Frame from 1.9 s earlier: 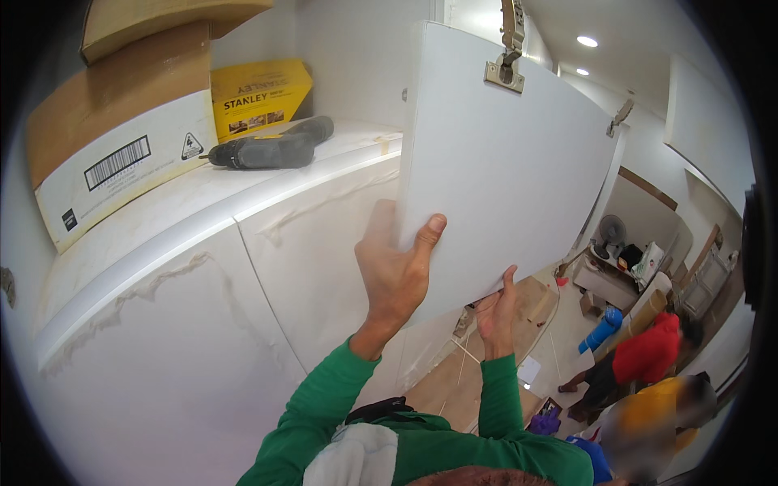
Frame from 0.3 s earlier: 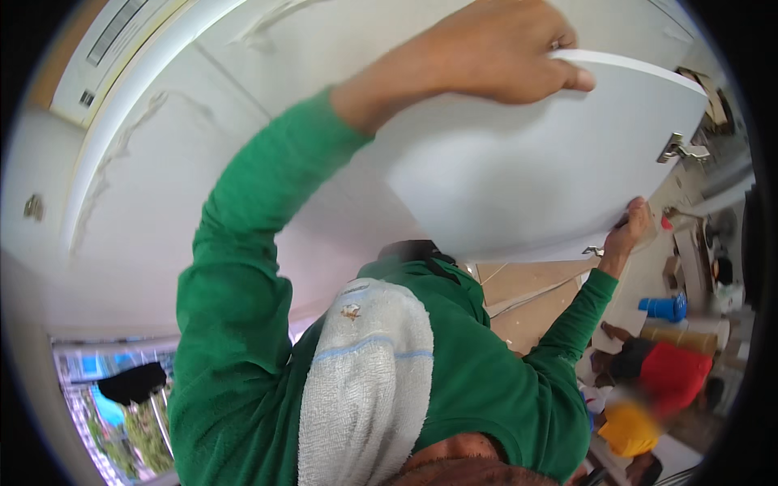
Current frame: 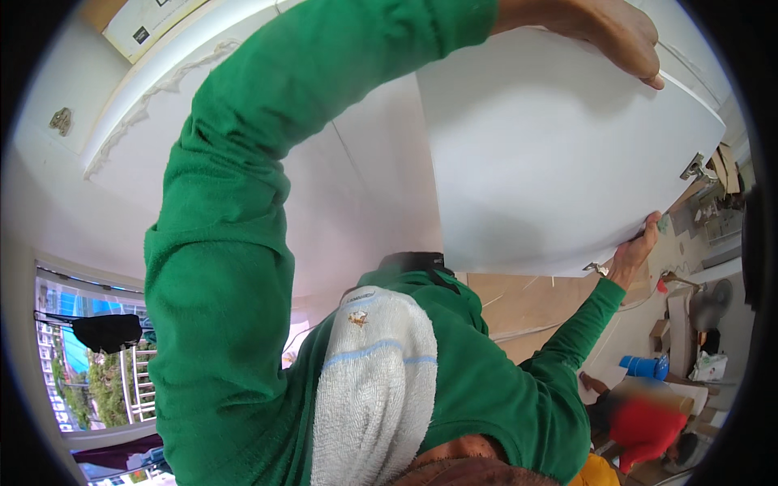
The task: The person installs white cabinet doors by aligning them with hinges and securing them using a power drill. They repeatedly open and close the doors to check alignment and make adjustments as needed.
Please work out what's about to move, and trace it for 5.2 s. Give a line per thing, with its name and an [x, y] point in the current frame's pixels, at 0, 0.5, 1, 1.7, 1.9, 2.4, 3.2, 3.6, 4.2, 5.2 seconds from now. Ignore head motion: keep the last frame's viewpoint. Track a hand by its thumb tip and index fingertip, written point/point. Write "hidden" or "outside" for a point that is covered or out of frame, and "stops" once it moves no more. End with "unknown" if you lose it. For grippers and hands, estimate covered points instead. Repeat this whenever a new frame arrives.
white cabinet door with hinges: [559, 164] [595, 139] [577, 112] [543, 173] [546, 171] [534, 159] [535, 145] [507, 141] [222, 83] [145, 292]
left hand: [642, 80]/[625, 61] [480, 105]/[462, 65] [428, 133]/[438, 145] [460, 132]/[464, 136] [467, 126]/[468, 126] [446, 111]/[448, 112] [378, 103]/[382, 112] [295, 96]/[306, 112] [101, 278]/[112, 267] [176, 457]/[172, 446]
right hand: [653, 217]/[644, 203] [664, 220]/[660, 205] [667, 219]/[661, 200] [615, 229]/[611, 219] [618, 226]/[615, 216] [622, 217]/[614, 203] [610, 208]/[594, 193] [608, 186]/[582, 177] [480, 52]/[441, 37] [166, 131]/[161, 146]

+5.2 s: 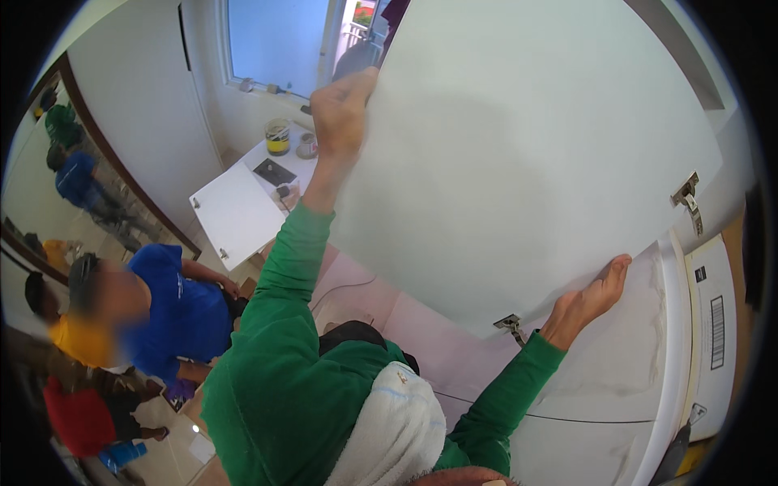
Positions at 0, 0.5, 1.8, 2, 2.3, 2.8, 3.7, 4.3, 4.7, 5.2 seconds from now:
white cabinet door with hinges: [523, 164] [512, 173] outside [614, 9] [623, 19] [624, 22] [621, 23] [617, 26] [623, 40] [621, 45]
left hand: [370, 73]/[380, 78] [337, 92]/[348, 94] [537, 106]/[535, 90] [558, 97]/[553, 83] [573, 88]/[565, 73] [578, 90]/[571, 76] [572, 84]/[569, 76] [571, 81]/[570, 73] [571, 78]/[572, 73] [580, 79]/[578, 74]
right hand: [629, 259]/[619, 245] [619, 250]/[608, 231] unknown

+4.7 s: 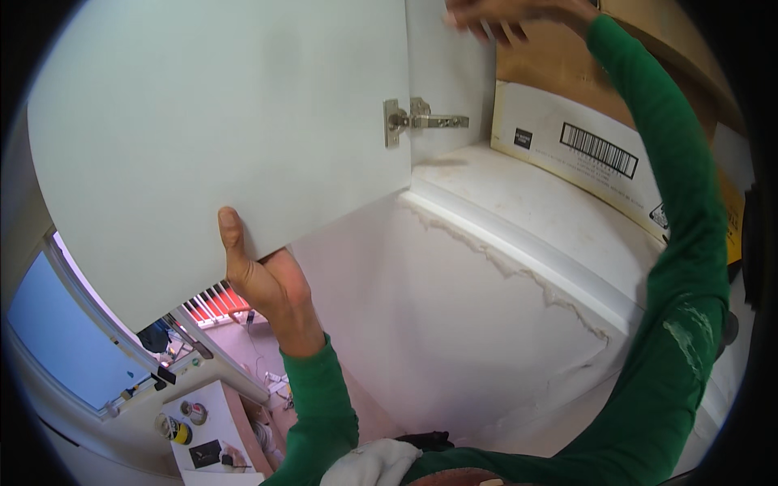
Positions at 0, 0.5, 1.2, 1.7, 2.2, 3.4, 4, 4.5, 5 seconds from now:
white cabinet door with hinges: [213, 103] [214, 117] [214, 128] [260, 103] [275, 98] [232, 151] [646, 396] hidden hidden
left hand: [222, 221]/[221, 205] [226, 213]/[223, 201] [228, 224]/[222, 209] [220, 261]/[213, 243] [217, 265]/[207, 249] [230, 291]/[230, 263] [560, 443]/[567, 435] outside outside
right hand: [467, 20]/[476, 22] [448, 119]/[460, 119] [443, 115]/[456, 115] [449, 123]/[463, 122] [451, 122]/[456, 120] [457, 112]/[474, 110] [666, 355]/[683, 349] outside outside

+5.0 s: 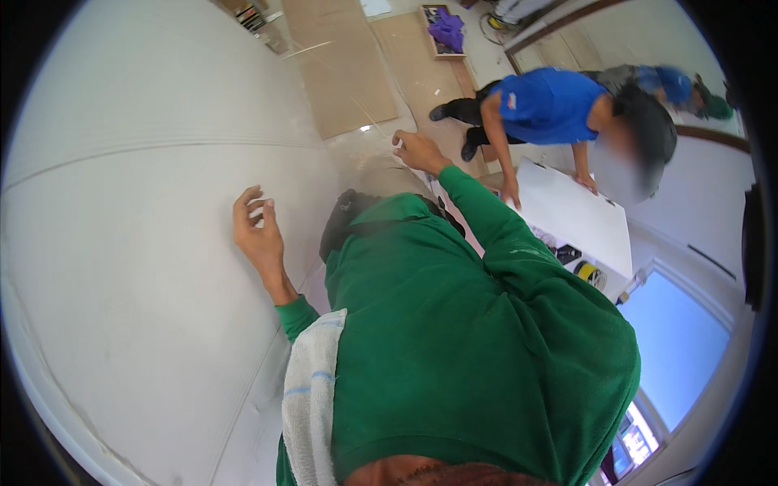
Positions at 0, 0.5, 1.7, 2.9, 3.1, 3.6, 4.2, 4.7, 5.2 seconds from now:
white cabinet door with hinges: [571, 216] [528, 198] [483, 62] [424, 34] [434, 36] outside outside outside hidden
left hand: [263, 204]/[258, 193] [274, 230]/[271, 218] [335, 181]/[332, 167] [171, 107]/[184, 64] [135, 146]/[131, 98] [82, 189]/[81, 144] [97, 225]/[112, 175] unknown
right hand: [396, 153]/[398, 144] [457, 212]/[463, 188] [529, 120]/[539, 114] unknown

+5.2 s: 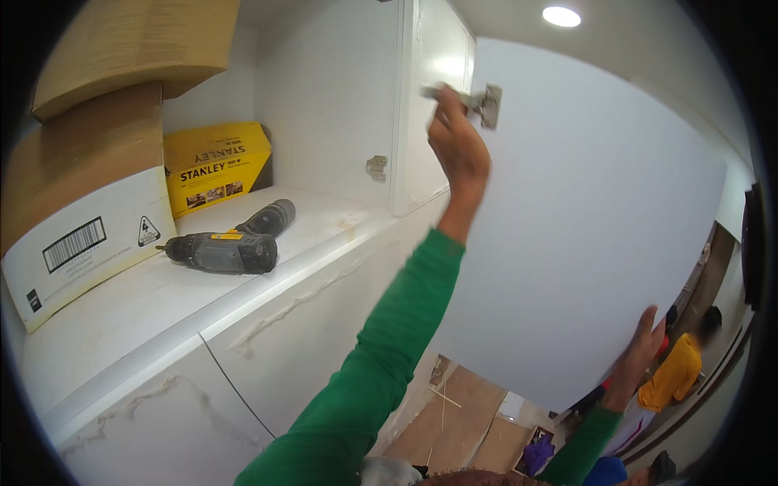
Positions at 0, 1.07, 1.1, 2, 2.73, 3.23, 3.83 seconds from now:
white cabinet door with hinges: [583, 225] [507, 117] [507, 117] [508, 117] [506, 162] [513, 177] [507, 175]
left hand: [442, 92]/[468, 101] outside outside outside [407, 166]/[391, 164] [387, 171]/[377, 172] [363, 169]/[351, 167]
right hand: [652, 306]/[653, 295] [609, 84]/[625, 97] [608, 84]/[622, 96] [610, 86]/[637, 94] [604, 91]/[614, 85] [590, 226]/[597, 215] [591, 215]/[592, 208]

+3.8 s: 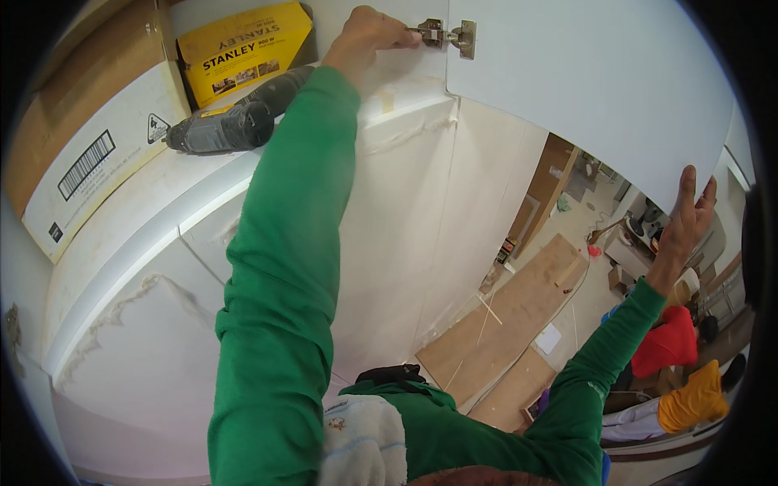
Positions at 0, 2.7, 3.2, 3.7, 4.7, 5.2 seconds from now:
white cabinet door with hinges: [602, 73] [456, 69] [464, 75] [552, 112] [624, 86] [611, 95]
left hand: [417, 37]/[403, 35] [421, 23]/[398, 25] [431, 32]/[414, 32] [436, 33]/[406, 40] [325, 134]/[326, 88] [143, 256]/[130, 224]

